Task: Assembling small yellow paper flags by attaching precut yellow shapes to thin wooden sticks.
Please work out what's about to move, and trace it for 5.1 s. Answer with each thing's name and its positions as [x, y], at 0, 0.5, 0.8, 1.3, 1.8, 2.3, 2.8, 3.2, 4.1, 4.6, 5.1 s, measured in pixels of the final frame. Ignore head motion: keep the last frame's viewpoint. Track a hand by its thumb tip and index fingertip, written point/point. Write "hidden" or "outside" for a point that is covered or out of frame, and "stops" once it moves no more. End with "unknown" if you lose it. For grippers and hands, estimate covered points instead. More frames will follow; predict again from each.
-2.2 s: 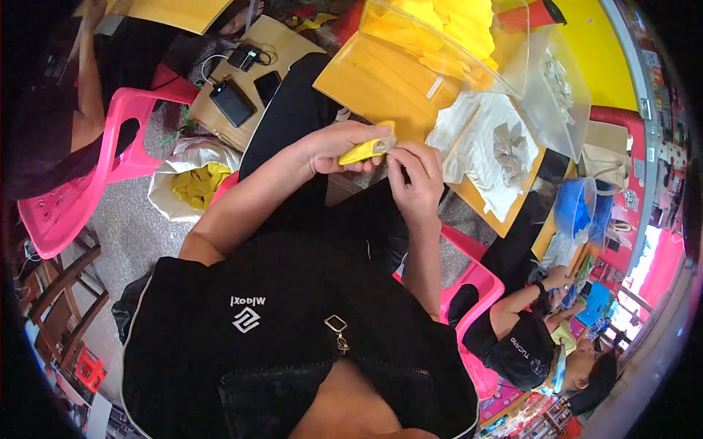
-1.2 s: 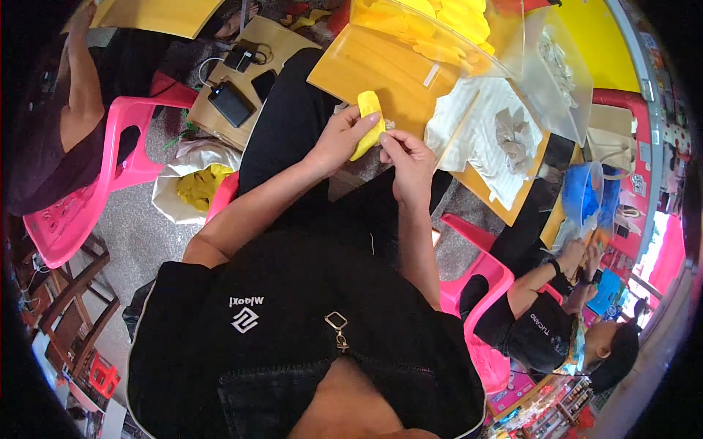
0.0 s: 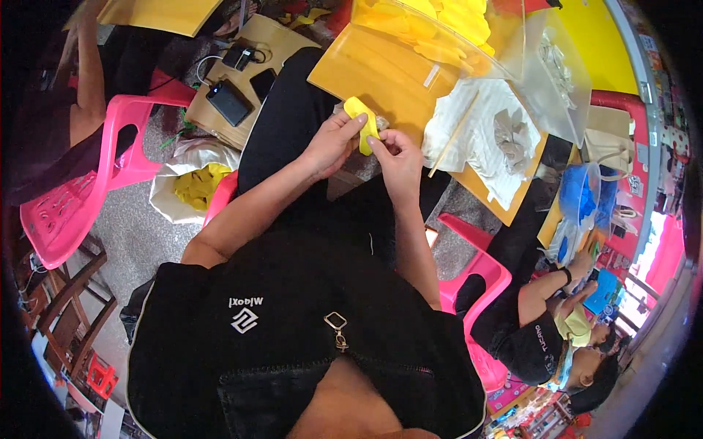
yellow precut shape with grey insert: [365, 123] [367, 125] [365, 125] [387, 109] [399, 99] [408, 92] [436, 90] [383, 112] [364, 117] [361, 113] [406, 105]
left hand: [361, 115]/[372, 114] [369, 123]/[379, 121] [367, 126]/[374, 124] [355, 111]/[371, 105] [346, 117]/[367, 124] [354, 126]/[368, 137] [356, 131]/[367, 142] [371, 107]/[387, 108] [360, 106]/[370, 105] [358, 104]/[365, 101] [339, 110]/[353, 111]
right hand: [372, 140]/[379, 137] [370, 141]/[374, 139] [373, 137]/[374, 134] [398, 128]/[407, 123] [418, 114]/[420, 107] [432, 115]/[432, 109] [434, 114]/[434, 110] [401, 124]/[404, 119] [379, 131]/[383, 126] [372, 128]/[378, 119] [422, 111]/[423, 106]

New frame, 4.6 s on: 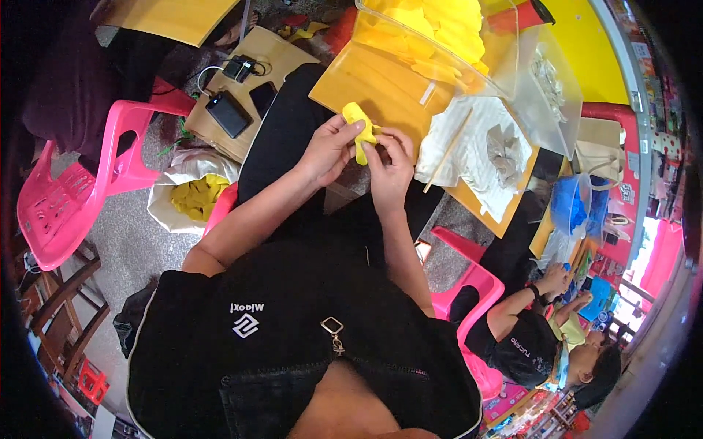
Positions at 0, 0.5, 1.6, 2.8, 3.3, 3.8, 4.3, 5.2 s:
yellow precut shape with grey insert: [360, 130] [404, 123] [369, 132] [422, 111] [377, 141] [369, 142] [367, 146] [312, 160]
left hand: [358, 121]/[365, 119] [339, 126]/[352, 128] [364, 121]/[372, 120] [357, 155]/[360, 161] [374, 129]/[378, 124] [365, 132]/[367, 124] [367, 131]/[369, 134] [305, 145]/[306, 142]
right hand: [371, 145]/[377, 136] [419, 129]/[420, 124] [376, 150]/[385, 145] [430, 125]/[429, 123] [389, 145]/[391, 137] [376, 158]/[378, 146] [377, 148]/[367, 148] [341, 183]/[332, 170]

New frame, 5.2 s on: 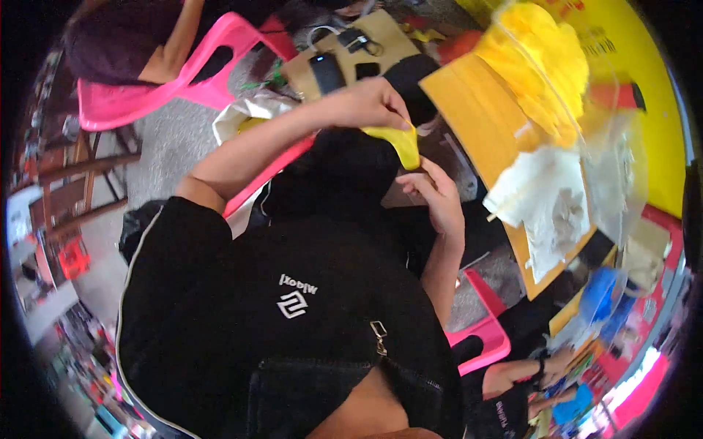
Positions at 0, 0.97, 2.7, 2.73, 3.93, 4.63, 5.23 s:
yellow precut shape: hidden hidden [585, 114] [585, 117] [448, 190] [455, 189] [461, 188]
left hand: [400, 125]/[401, 124] [283, 152]/[279, 155] [423, 151]/[426, 154] [440, 154]/[442, 159] [456, 193]/[444, 187] [455, 185]/[453, 187] [455, 175]/[455, 180]
right hand: [417, 177]/[412, 162] [418, 216]/[420, 204] [598, 121]/[595, 113] [599, 128]/[596, 120] [464, 195]/[468, 188] [466, 194]/[464, 187] [471, 189]/[466, 179]

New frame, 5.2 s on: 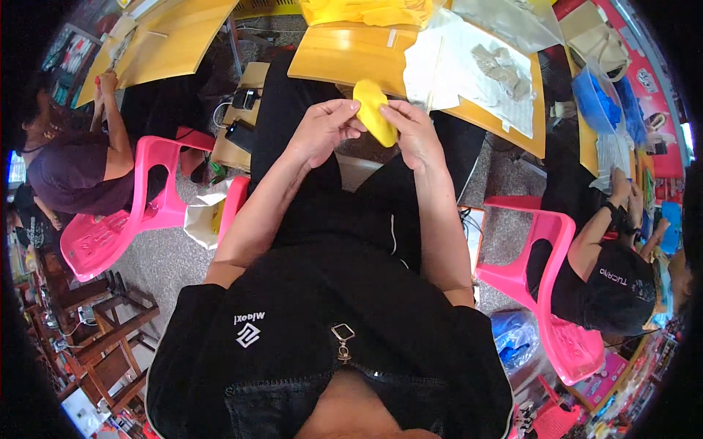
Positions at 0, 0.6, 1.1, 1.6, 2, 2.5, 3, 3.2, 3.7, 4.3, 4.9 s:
yellow precut shape: [375, 112] [371, 114] [366, 117] [358, 111] [354, 123] [346, 126] [345, 126] [340, 125] [346, 134] [344, 123] [353, 124]
left hand: [356, 105]/[364, 110] [356, 112]/[359, 118] [357, 112]/[360, 118] [348, 112]/[349, 111] [352, 114]/[361, 107] [352, 110]/[357, 104] [350, 105]/[355, 100] [348, 103]/[351, 97] [360, 113]/[363, 110] [347, 107]/[350, 102] [348, 121]/[349, 110]
right hand: [384, 106]/[377, 105] [383, 106]/[380, 100] [374, 111]/[371, 110] [380, 107]/[374, 106] [362, 124]/[360, 123] [352, 133]/[354, 133] [350, 131]/[355, 130] [354, 130]/[354, 127] [365, 110]/[366, 106] [352, 118]/[355, 115] [362, 114]/[361, 114]

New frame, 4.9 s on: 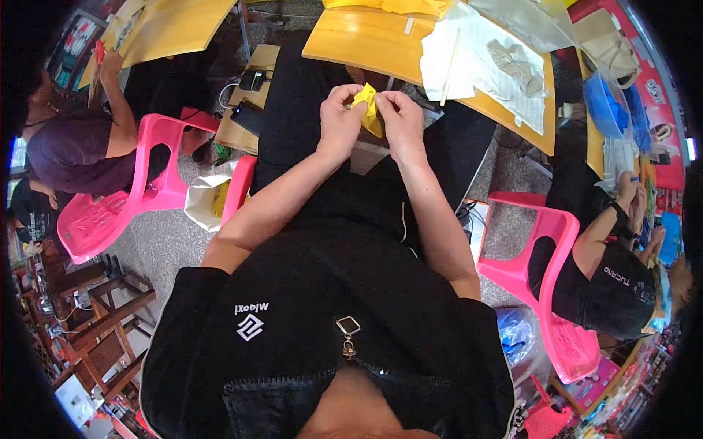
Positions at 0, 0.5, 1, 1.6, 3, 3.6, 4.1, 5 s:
yellow precut shape: [368, 108] [382, 116] [369, 107] [366, 110] [364, 98] [356, 101] [352, 103] [348, 93]
left hand: [362, 104]/[364, 93] [383, 114]/[388, 115] [368, 106]/[373, 103] [360, 106]/[367, 103] [360, 104]/[359, 95] [355, 101]/[352, 92] [355, 103]/[361, 91] [353, 90]/[357, 82]
right hand: [377, 98]/[376, 98] [383, 99]/[377, 99] [382, 100]/[386, 99] [380, 101]/[382, 97] [372, 104]/[378, 102] [351, 112]/[349, 112] [339, 121]/[344, 119] [359, 104]/[366, 99]

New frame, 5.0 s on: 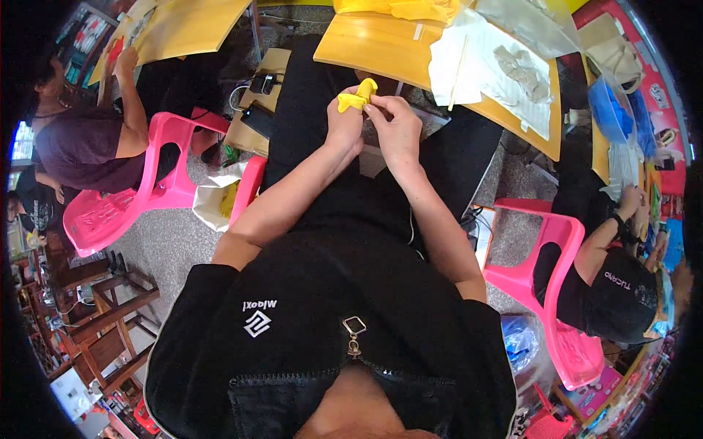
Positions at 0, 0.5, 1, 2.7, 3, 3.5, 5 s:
yellow precut shape: [358, 97] [369, 103] [375, 105] [377, 94] [375, 93] [368, 96] [385, 108]
left hand: [362, 93]/[366, 86] [372, 104]/[372, 98] [376, 105]/[380, 104] [358, 86]/[361, 83] [376, 103]/[374, 92] [342, 87]/[339, 97] [363, 90]/[373, 89]
right hand: [368, 108]/[376, 103] [382, 103]/[386, 101] [388, 104]/[388, 98] [384, 102]/[382, 103] [388, 98]/[382, 98] [382, 105]/[386, 101] [403, 90]/[397, 87]

